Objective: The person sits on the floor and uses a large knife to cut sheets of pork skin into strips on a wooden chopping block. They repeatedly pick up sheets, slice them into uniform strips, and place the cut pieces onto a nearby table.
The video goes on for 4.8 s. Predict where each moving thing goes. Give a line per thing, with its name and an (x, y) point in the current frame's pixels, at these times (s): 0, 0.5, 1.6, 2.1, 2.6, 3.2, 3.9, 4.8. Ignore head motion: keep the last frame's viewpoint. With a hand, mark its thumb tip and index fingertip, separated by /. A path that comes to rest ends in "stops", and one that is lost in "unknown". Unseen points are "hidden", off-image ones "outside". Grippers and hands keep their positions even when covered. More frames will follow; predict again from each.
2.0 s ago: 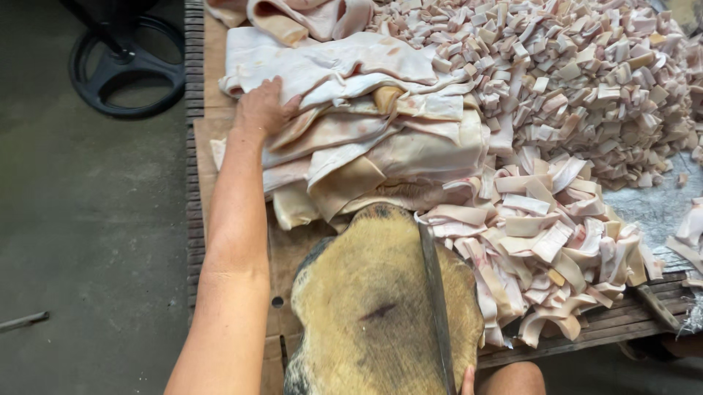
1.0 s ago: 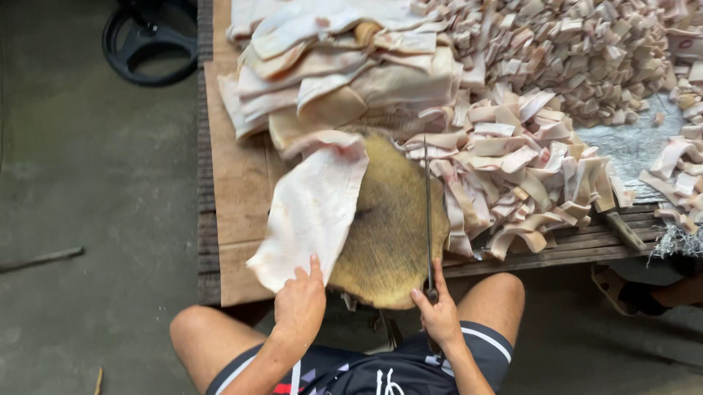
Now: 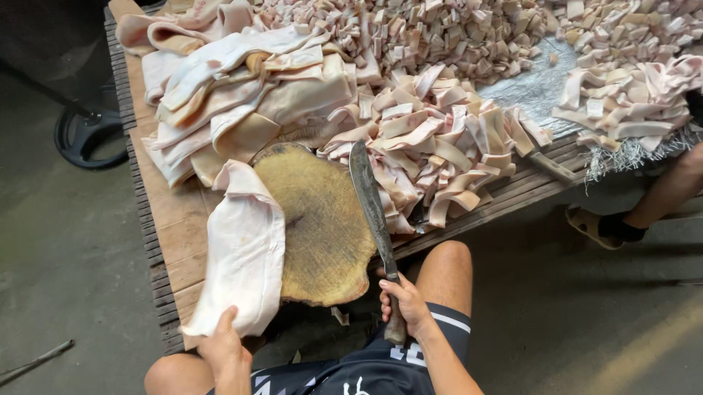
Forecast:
large machete knife: (381, 236) (387, 241) (319, 203) (326, 211) (332, 219) (318, 210) (409, 147) (278, 183)
long pork skin sheet: (242, 252) (259, 102) (300, 202) (301, 199) (302, 203) (294, 197) (270, 227) (264, 232)
left hand: (233, 301)/(216, 296) (239, 89)/(235, 77) (227, 233)/(233, 226) (226, 237)/(230, 229) (223, 235)/(228, 227) (219, 235)/(224, 227) (217, 238)/(222, 228) (218, 245)/(222, 235)
right hand: (385, 279)/(380, 266) (400, 273)/(383, 267) (343, 251)/(340, 219) (343, 250)/(343, 230) (357, 262)/(350, 232) (352, 268)/(346, 238) (332, 274)/(328, 244) (332, 270)/(322, 244)

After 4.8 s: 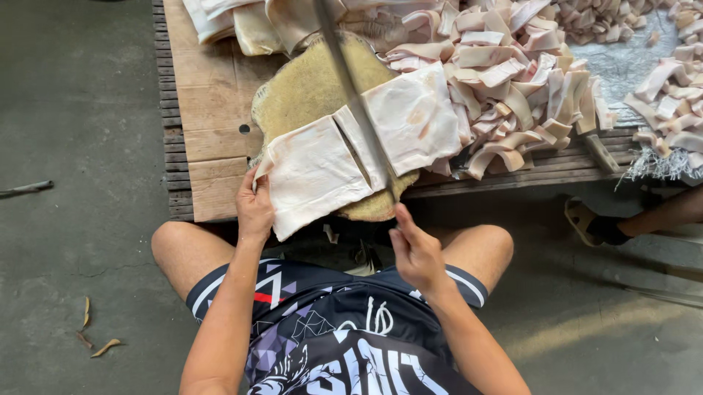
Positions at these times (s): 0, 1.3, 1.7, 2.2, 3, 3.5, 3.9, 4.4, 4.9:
large machete knife: (368, 132) (353, 157) (353, 176) (385, 124) (348, 162) (583, 201) (358, 191) (350, 178) (439, 123)
long pork skin sheet: (316, 176) (323, 172) (315, 179) (306, 179) (321, 177) (325, 179) (315, 185) (306, 176) (313, 158)
bunch of pork skin strips: hidden hidden (361, 154) (361, 154) (361, 154) (361, 154) (361, 154) (361, 154) (385, 145)
left hand: (267, 176)/(272, 167) (273, 172)/(278, 163) (275, 174)/(277, 163) (264, 176)/(270, 167) (288, 168)/(293, 159) (284, 172)/(288, 164) (278, 174)/(283, 168) (271, 169)/(278, 165) (292, 163)/(285, 150)
right hand: (396, 237)/(401, 210) (379, 236)/(381, 201) (376, 236)/(376, 209) (401, 239)/(411, 206) (373, 236)/(374, 206) (449, 286)/(429, 280) (377, 247)/(375, 219) (382, 247)/(382, 222) (447, 181)/(451, 154)

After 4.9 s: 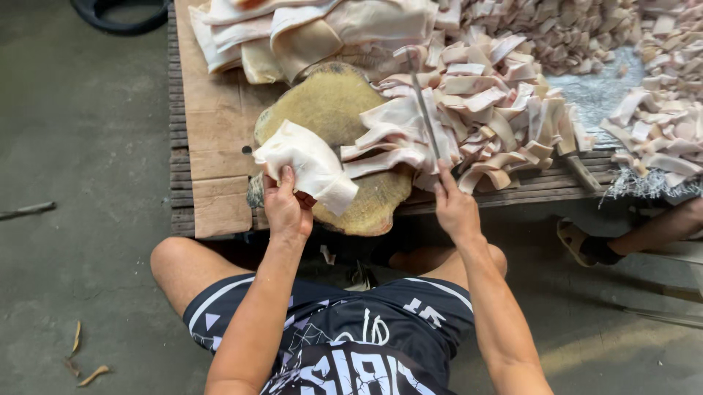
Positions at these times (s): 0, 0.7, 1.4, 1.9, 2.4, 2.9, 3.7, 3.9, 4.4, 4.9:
large machete knife: (429, 132) (425, 120) (411, 138) (387, 161) (369, 157) (523, 131) (355, 179) (356, 167) (383, 154) (382, 138)
long pork skin sheet: (308, 165) (321, 182) (336, 169) (334, 177) (335, 175) (329, 180) (324, 180) (312, 174) (327, 186) (332, 181)
square pork skin piece with orange stain: (415, 123) (435, 94) (430, 105) stops
bunch of pork skin strips: (376, 151) (410, 109) (397, 150) (399, 157) (416, 145) stops
left hand: (286, 168)/(280, 156) (291, 183)/(261, 169) (306, 182)/(308, 174) (294, 179)/(297, 169) (300, 177)/(301, 166) (286, 180)/(285, 173) (293, 181)/(289, 175) (285, 179)/(282, 177) (314, 190)/(311, 186) (309, 190)/(307, 187)
right hand: (438, 188)/(442, 161) (449, 175)/(449, 151) (424, 193)/(427, 166) (412, 228)/(417, 201) (390, 231)/(394, 200) (443, 250)/(427, 245) (378, 245)/(380, 218) (383, 242)/(386, 215) (398, 242)/(410, 208) (406, 257)/(417, 221)

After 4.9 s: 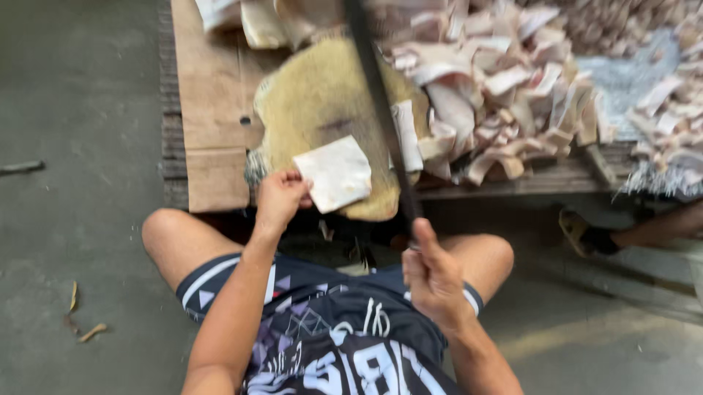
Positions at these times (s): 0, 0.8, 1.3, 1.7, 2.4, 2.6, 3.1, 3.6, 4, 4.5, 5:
large machete knife: (389, 132) (455, 120) (365, 142) (330, 167) (385, 168) (395, 176) (382, 176) (372, 189) (394, 150) (386, 167) (364, 188)
long pork skin sheet: (334, 173) (330, 170) (323, 173) (326, 160) (362, 166) (360, 171) (343, 190) (339, 190) (340, 186) (339, 182) (334, 187)
left hand: (310, 182)/(308, 177) (312, 176)/(310, 172) (311, 173)/(306, 171) (280, 207)/(278, 216) (357, 174)/(348, 151) (357, 178)/(345, 138) (326, 191)/(334, 180) (316, 185)/(325, 173) (317, 181)/(325, 168) (316, 181)/(324, 168) (315, 175)/(317, 164)
right hand: (409, 256)/(423, 220) (409, 260)/(429, 241) (388, 239)/(395, 204) (361, 241)/(361, 211) (392, 239)/(401, 210) (398, 235)/(411, 204) (390, 244)/(400, 212) (388, 252)/(392, 221) (406, 261)/(418, 228) (390, 251)/(398, 221) (379, 251)/(386, 219)

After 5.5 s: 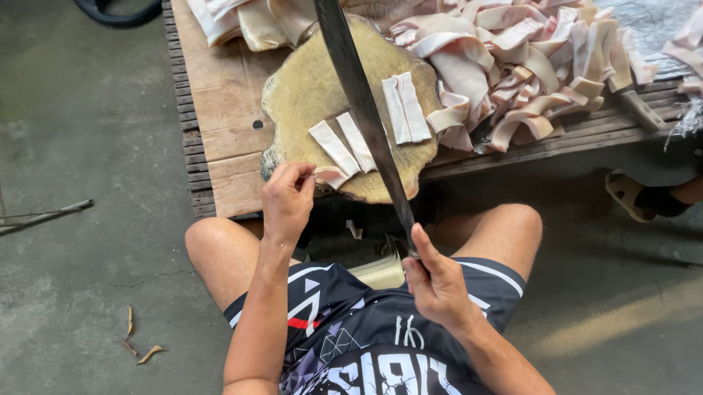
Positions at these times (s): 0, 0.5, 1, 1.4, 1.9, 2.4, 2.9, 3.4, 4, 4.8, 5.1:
large machete knife: (373, 132) (376, 177) (554, 172) (537, 172) (526, 162) (450, 168) (407, 146) (373, 137) (369, 146) (369, 148) (418, 94)
long pork skin sheet: (326, 176) (327, 180) (388, 92) hidden hidden hidden hidden hidden hidden hidden hidden
square pork skin piece with orange stain: (461, 66) (461, 66) (461, 66) (461, 66) (476, 30) (334, 159) (359, 149) (340, 152) (334, 143) (329, 152) (318, 154)
pair of pork skin strips: (405, 108) (405, 108) (418, 114) hidden hidden hidden hidden hidden hidden hidden hidden
left hand: (313, 178)/(310, 169) (314, 169)/(308, 163) (415, 107)/(376, 83) (486, 24)/(466, 8) (458, 1)/(463, 2) (290, 134)/(304, 131) (325, 147)/(325, 130) (301, 149)/(299, 136) (299, 152)/(299, 140) (294, 157)/(290, 145) (286, 152)/(283, 141)
right hand: (404, 264)/(416, 225) (402, 246)/(406, 210) (531, 227)/(549, 202) (522, 219)/(533, 198) (508, 214)/(524, 190) (463, 221)/(468, 190) (428, 222)/(433, 188) (403, 211)/(400, 175) (401, 219)/(399, 189) (397, 214)/(397, 181) (429, 233)/(442, 202)

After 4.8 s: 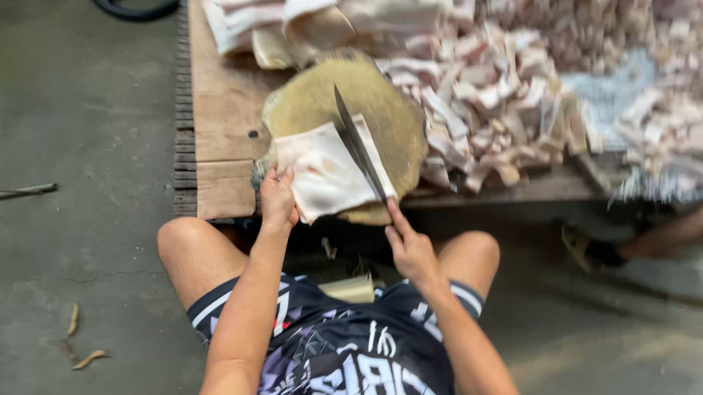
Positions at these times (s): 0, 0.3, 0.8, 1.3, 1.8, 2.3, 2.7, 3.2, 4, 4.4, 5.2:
large machete knife: (368, 170) (420, 126) (395, 148) (408, 172) (411, 176) (408, 180) (366, 161) (530, 118) (380, 154) (357, 164) (364, 180)
square pork skin piece with orange stain: (327, 171) (317, 172) (311, 159) (344, 169) (352, 174) (341, 178) (343, 174) (338, 180) (335, 173) (333, 175) (326, 182)
long pork skin strip: (375, 157) (375, 157) (390, 127) (396, 124) stops
left hand: (294, 173)/(291, 161) (287, 168)/(284, 157) (298, 174)/(292, 168) (318, 157)/(301, 141) (325, 175)/(336, 157) (342, 150)/(329, 125) (307, 162)/(299, 153) (295, 164)/(295, 154) (299, 154)/(297, 144) (301, 157)/(299, 152) (299, 158)/(294, 151)
right hand: (389, 233)/(392, 203) (422, 251)/(436, 222) (414, 221)/(419, 192) (420, 221)/(426, 195) (417, 218)/(411, 209) (416, 227)/(419, 206) (384, 229)/(386, 199) (432, 245)/(468, 222) (397, 226)/(402, 196) (385, 230)/(387, 201) (382, 235)/(380, 208)

